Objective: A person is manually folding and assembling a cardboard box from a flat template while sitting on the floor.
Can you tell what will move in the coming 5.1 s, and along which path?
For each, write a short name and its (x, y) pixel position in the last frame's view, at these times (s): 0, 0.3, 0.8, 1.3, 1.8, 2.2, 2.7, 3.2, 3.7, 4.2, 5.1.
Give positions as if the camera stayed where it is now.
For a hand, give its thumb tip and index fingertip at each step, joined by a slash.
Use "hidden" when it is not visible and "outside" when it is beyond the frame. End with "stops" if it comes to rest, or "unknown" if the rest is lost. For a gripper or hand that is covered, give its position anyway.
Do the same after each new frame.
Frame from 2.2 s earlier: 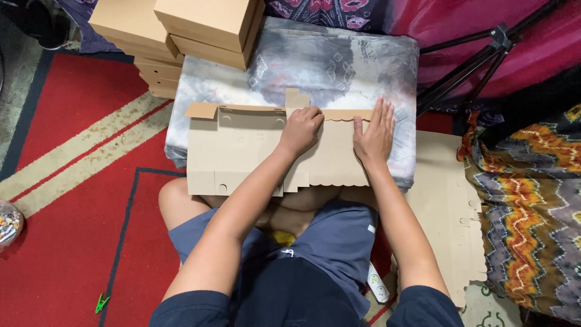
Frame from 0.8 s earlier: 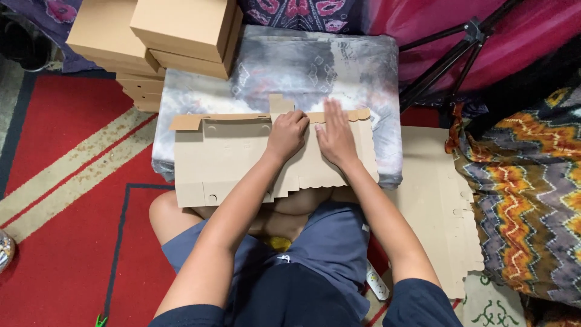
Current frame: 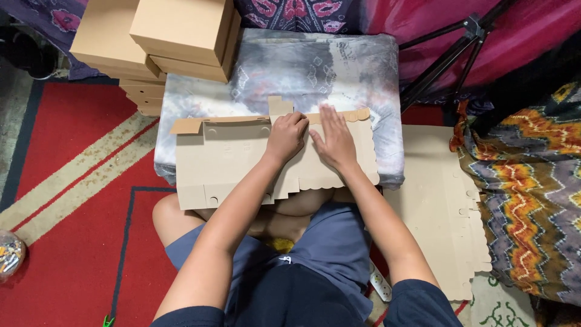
right hand: (308, 129)/(320, 107) (305, 133)/(314, 107) (314, 127)/(329, 105) (321, 124)/(335, 104) (319, 122)/(337, 110) (317, 124)/(335, 109) (315, 126)/(334, 106) (307, 129)/(318, 111) (319, 122)/(339, 106) (309, 129)/(325, 101) (301, 139)/(313, 113)

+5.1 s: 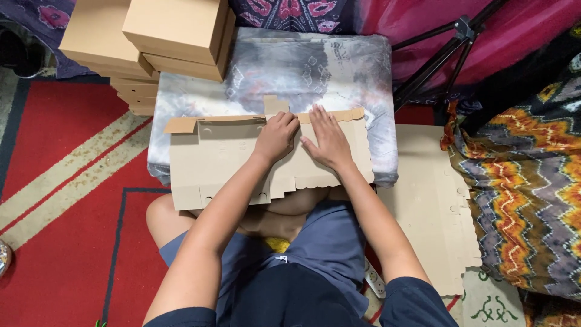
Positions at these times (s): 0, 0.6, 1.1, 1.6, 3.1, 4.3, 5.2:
left hand: (292, 128)/(295, 128) (297, 132)/(297, 129) (281, 116)/(277, 111) (271, 133)/(278, 128) (266, 141)/(270, 134) (268, 139)/(271, 132) (267, 138)/(273, 129)
right hand: (298, 138)/(309, 112) (299, 134)/(316, 108) (304, 132)/(318, 108) (307, 130)/(318, 106) (275, 126)/(287, 104) (264, 136)/(268, 112) (261, 141)/(270, 110)

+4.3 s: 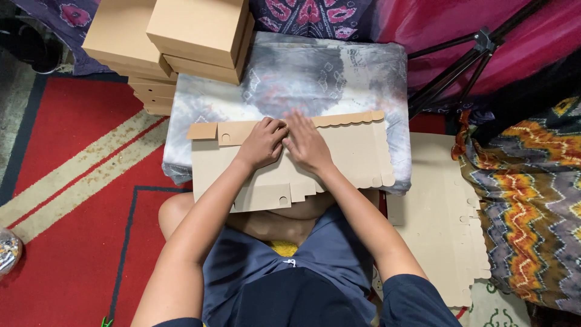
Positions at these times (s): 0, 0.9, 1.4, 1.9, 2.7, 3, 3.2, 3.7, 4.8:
flat cardboard box template: (288, 163) (289, 162) (287, 163) (290, 164) (334, 165) stops
left hand: (282, 141)/(286, 135) (281, 140)/(288, 132) (279, 137)/(287, 133) (280, 135)/(286, 133) (283, 134)/(280, 133) (275, 142)/(276, 139) (273, 141)/(270, 129) (265, 142)/(267, 132) (262, 139)/(267, 140)
right hand: (280, 139)/(284, 115) (277, 144)/(286, 113) (290, 131)/(312, 110) (284, 140)/(292, 116) (331, 140)/(339, 125) (336, 139)/(329, 116) (284, 137)/(277, 116) (278, 137)/(293, 110) (281, 136)/(301, 109)

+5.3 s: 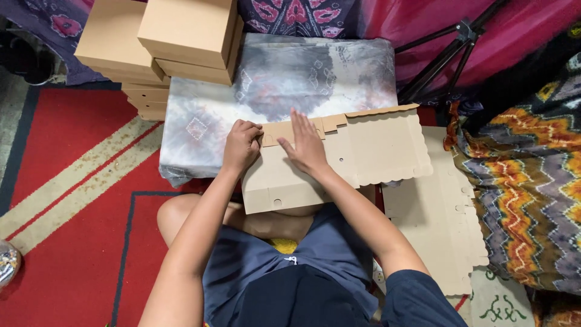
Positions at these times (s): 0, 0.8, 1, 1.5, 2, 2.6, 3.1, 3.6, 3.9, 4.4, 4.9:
right hand: (276, 138)/(291, 111) (254, 138)/(265, 108) (262, 144)/(274, 113) (253, 143)/(263, 113) (262, 142)/(277, 111) (270, 138)/(286, 109) (296, 127)/(314, 102) (275, 131)/(293, 104) (296, 129)/(308, 105) (289, 134)/(299, 109) (302, 137)/(312, 112)

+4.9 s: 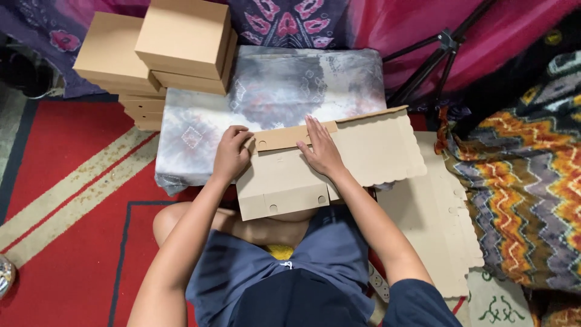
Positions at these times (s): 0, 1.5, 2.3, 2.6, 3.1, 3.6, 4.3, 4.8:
flat cardboard box template: (322, 163) (353, 164) stops
left hand: (244, 143)/(252, 136) (264, 149)/(261, 147) stops
right hand: (296, 143)/(305, 118) (260, 156)/(269, 133) (261, 152)/(268, 131) (282, 146)/(291, 126) (285, 145)/(293, 125) (289, 145)/(297, 126) (264, 151)/(266, 130) (262, 151)/(264, 130)

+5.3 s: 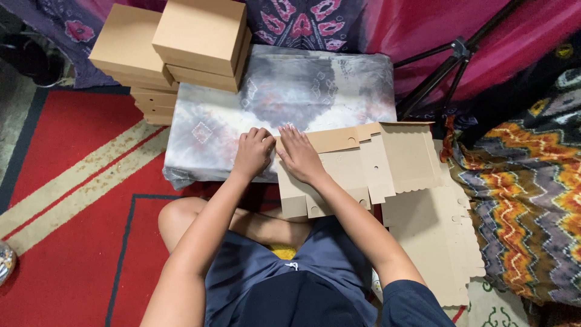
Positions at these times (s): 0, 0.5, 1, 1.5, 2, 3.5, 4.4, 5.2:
flat cardboard box template: (363, 165) (363, 166) (363, 166) (359, 167) (358, 167) (358, 167) (358, 166) (304, 170)
left hand: (270, 146)/(271, 147) (269, 146)/(271, 145) (274, 144)/(273, 143) (293, 146)/(294, 150) (294, 148)/(294, 150) (295, 147)/(294, 150) (290, 214)/(287, 209) (246, 113)/(244, 107)
right hand: (276, 150)/(279, 128) (278, 146)/(283, 125) (305, 141)/(311, 122) (312, 141)/(320, 123) (313, 143)/(322, 123) (307, 141)/(313, 123) (332, 149)/(326, 130) (337, 146)/(339, 131)

